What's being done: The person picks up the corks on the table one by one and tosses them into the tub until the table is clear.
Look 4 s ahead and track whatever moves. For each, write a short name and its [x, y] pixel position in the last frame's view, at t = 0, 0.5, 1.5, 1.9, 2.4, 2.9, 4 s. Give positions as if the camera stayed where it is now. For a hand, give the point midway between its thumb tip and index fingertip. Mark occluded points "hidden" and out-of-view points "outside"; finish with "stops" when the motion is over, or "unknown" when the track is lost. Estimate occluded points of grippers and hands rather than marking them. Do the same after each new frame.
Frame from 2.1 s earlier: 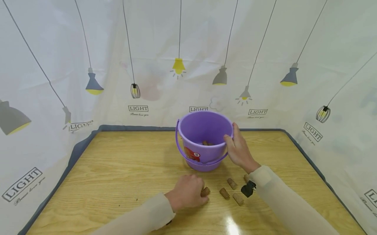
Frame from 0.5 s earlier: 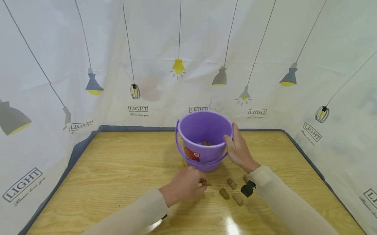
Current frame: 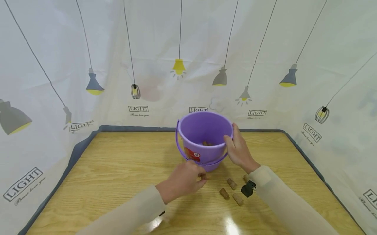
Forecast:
brown cork: [206, 177] [205, 171] [204, 158] [205, 152] [204, 143] [204, 137] hidden
left hand: [206, 178] [206, 172] [205, 160] [204, 153] [203, 144] [203, 139] [202, 133]

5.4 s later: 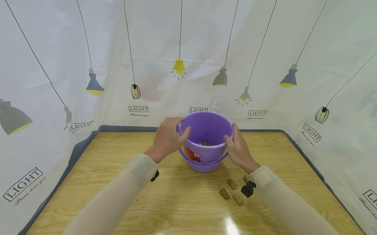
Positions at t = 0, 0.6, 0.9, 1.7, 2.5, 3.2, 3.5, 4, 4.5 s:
left hand: [189, 124] [186, 117] stops
right hand: [227, 127] [228, 127] [228, 127] [228, 127] [228, 127] [232, 125] [235, 128] [239, 134] [240, 146]

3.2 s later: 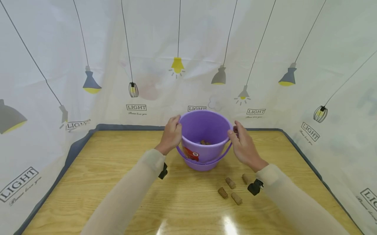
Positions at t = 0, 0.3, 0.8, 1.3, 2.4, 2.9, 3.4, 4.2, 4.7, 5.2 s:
tan cork: [246, 179] [246, 179] [246, 179] [246, 179] [246, 179] [244, 178] [244, 179] [245, 173] [245, 163] [243, 153]
right hand: [231, 125] [234, 127] [237, 133] [238, 146] [246, 171] [247, 174] [247, 175] [247, 172] [247, 163] [245, 155]

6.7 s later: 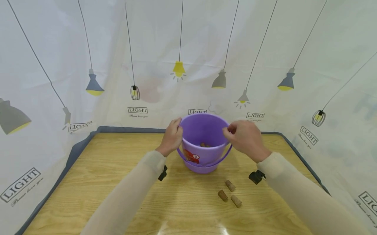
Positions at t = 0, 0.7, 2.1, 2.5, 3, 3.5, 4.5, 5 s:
tan cork: [226, 131] [217, 134] hidden hidden hidden hidden hidden hidden
right hand: [224, 132] [216, 136] [227, 137] [231, 142] [234, 149] [234, 156] [231, 170] [230, 175]

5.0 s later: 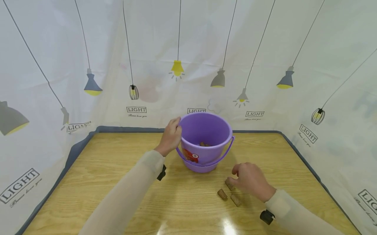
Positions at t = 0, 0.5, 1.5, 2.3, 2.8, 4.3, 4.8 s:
tan cork: [230, 185] [229, 185] [229, 182] [230, 173] [232, 166] [230, 144] [226, 136]
right hand: [229, 174] [231, 180] [231, 181] [230, 174] [229, 165] [227, 144] [224, 137]

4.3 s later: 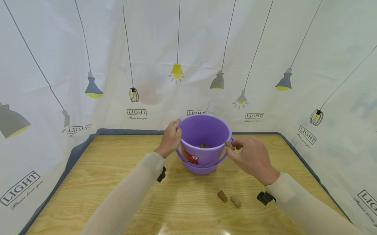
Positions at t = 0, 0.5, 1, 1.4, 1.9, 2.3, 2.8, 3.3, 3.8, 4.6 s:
tan cork: [230, 146] [225, 138] [220, 133] [217, 132] [213, 134] hidden hidden hidden hidden hidden
right hand: [227, 145] [223, 138] [221, 138] [216, 136] [213, 136] [213, 135] [214, 136] [217, 136] [217, 141] [221, 149]

